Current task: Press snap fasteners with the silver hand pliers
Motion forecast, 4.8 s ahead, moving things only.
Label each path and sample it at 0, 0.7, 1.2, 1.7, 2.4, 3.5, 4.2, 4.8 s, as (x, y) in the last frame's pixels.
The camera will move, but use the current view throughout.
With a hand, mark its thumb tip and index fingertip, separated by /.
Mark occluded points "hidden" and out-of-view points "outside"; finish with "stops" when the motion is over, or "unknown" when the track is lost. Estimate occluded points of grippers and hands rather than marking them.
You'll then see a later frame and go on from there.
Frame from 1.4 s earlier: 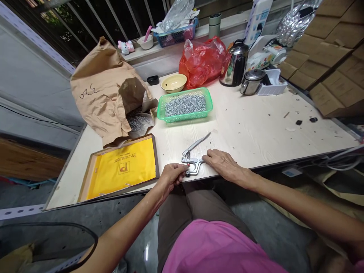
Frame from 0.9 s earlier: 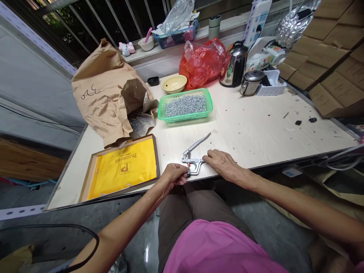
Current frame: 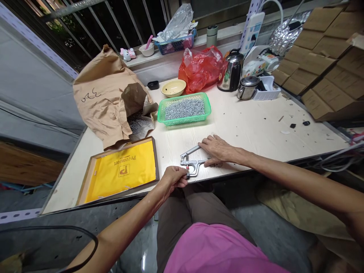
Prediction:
silver hand pliers: (194, 160) (201, 157) (204, 159) (204, 158) (194, 169) (188, 159) (192, 166) (193, 165)
left hand: (190, 171)/(187, 174) (199, 167)/(199, 153) (203, 165)/(202, 156) (205, 165)/(203, 156) (133, 187)/(122, 192) (128, 177)/(128, 180) (182, 192)/(184, 196) (185, 171)/(185, 175)
right hand: (205, 166)/(200, 147) (204, 164)/(201, 152) (208, 163)/(209, 157) (209, 162)/(208, 155) (206, 172)/(203, 166) (186, 176)/(188, 177) (169, 112)/(166, 105) (209, 171)/(205, 168)

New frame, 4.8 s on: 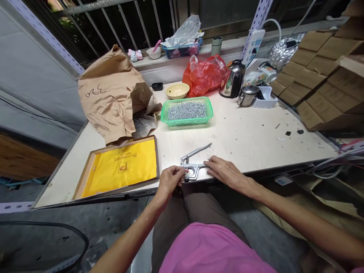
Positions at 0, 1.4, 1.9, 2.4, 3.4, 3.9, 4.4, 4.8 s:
silver hand pliers: (195, 164) (195, 163) (195, 163) (195, 163) (202, 161) (203, 163) (204, 163) (190, 166)
left hand: (187, 169)/(186, 173) (192, 173)/(187, 177) (193, 174)/(187, 177) (192, 174)/(188, 177) (201, 167)/(201, 154) (204, 166)/(201, 163) (203, 172)/(205, 162) (215, 179)/(213, 169)
right hand: (210, 170)/(206, 168) (212, 165)/(209, 166) (211, 166)/(209, 167) (206, 169)/(199, 149) (207, 170)/(204, 157) (205, 165)/(207, 164) (208, 163)/(207, 159) (194, 157)/(193, 156)

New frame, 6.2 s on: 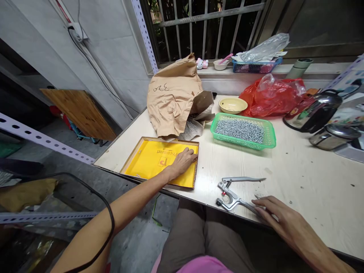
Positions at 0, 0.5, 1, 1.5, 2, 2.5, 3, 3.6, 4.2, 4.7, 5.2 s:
silver hand pliers: (234, 195) (239, 194) (239, 185) (241, 184) (242, 185) (240, 185) (241, 184) (254, 185) (256, 188) (238, 190) (237, 196)
left hand: (196, 160)/(195, 160) (192, 163)/(192, 166) (233, 189)/(226, 191) (236, 194)/(228, 195) (237, 197)/(228, 196) (238, 198)/(228, 198) (240, 195)/(234, 191) (251, 194)/(250, 179) (252, 194)/(252, 184) (268, 220)/(269, 210) (254, 215)/(262, 206)
right hand: (260, 210)/(253, 204) (260, 210)/(252, 202) (259, 193)/(256, 196) (258, 192)/(255, 194) (258, 193)/(256, 195) (251, 194)/(245, 167) (253, 194)/(256, 181) (258, 197)/(257, 183) (258, 195)/(256, 184) (254, 175)/(252, 176) unknown

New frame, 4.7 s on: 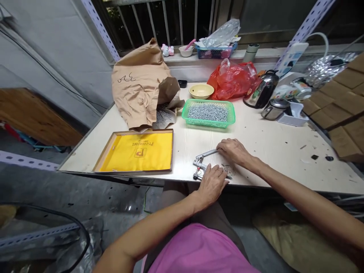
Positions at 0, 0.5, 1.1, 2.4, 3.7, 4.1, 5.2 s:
silver hand pliers: (205, 164) (205, 170) (197, 168) (197, 168) (206, 163) (210, 163) (212, 162)
left hand: (227, 181)/(228, 174) (220, 181)/(225, 173) (182, 178)/(184, 169) (160, 149)/(162, 150) (187, 153)/(186, 152) (196, 171)/(197, 172) (202, 174)/(196, 174)

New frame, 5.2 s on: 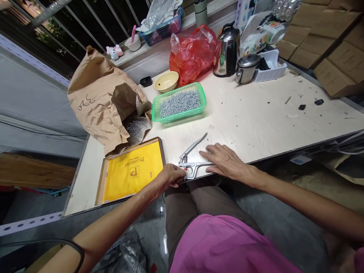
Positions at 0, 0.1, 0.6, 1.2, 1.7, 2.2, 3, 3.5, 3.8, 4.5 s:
silver hand pliers: (193, 162) (192, 161) (190, 162) (195, 160) (198, 156) (196, 153) (186, 160) (186, 160) (186, 158) (191, 150)
left hand: (189, 175)/(184, 177) (190, 174)/(184, 177) (189, 174)/(184, 177) (195, 166)/(195, 152) (198, 162)/(197, 151) (197, 156)/(195, 155) (158, 176)/(157, 177) (147, 177)/(146, 177) (150, 177)/(150, 178) (183, 159)/(181, 162)
right hand: (208, 168)/(201, 155) (206, 169)/(197, 147) (201, 167)/(191, 147) (198, 165)/(187, 148) (201, 161)/(199, 152) (199, 153)/(201, 152) (200, 158)/(193, 156) (200, 156)/(199, 158) (200, 156)/(201, 159) (203, 147)/(202, 146)

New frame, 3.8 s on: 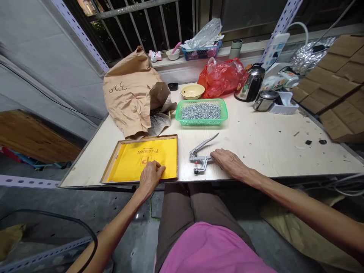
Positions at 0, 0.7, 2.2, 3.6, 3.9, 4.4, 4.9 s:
silver hand pliers: (202, 157) (207, 152) (208, 156) (212, 160) (213, 161) (221, 159) (222, 162)
left hand: (162, 167)/(161, 168) (202, 156)/(198, 159) (209, 167)/(203, 169) (212, 171)/(206, 173) (214, 170)/(206, 174) (220, 166)/(221, 153) (221, 165)/(220, 163)
right hand: (216, 159)/(215, 162) (219, 151)/(216, 151) (223, 157)/(219, 158) (220, 152)/(221, 150) (224, 166)/(223, 153) (224, 165)/(222, 155) (227, 166)/(227, 164)

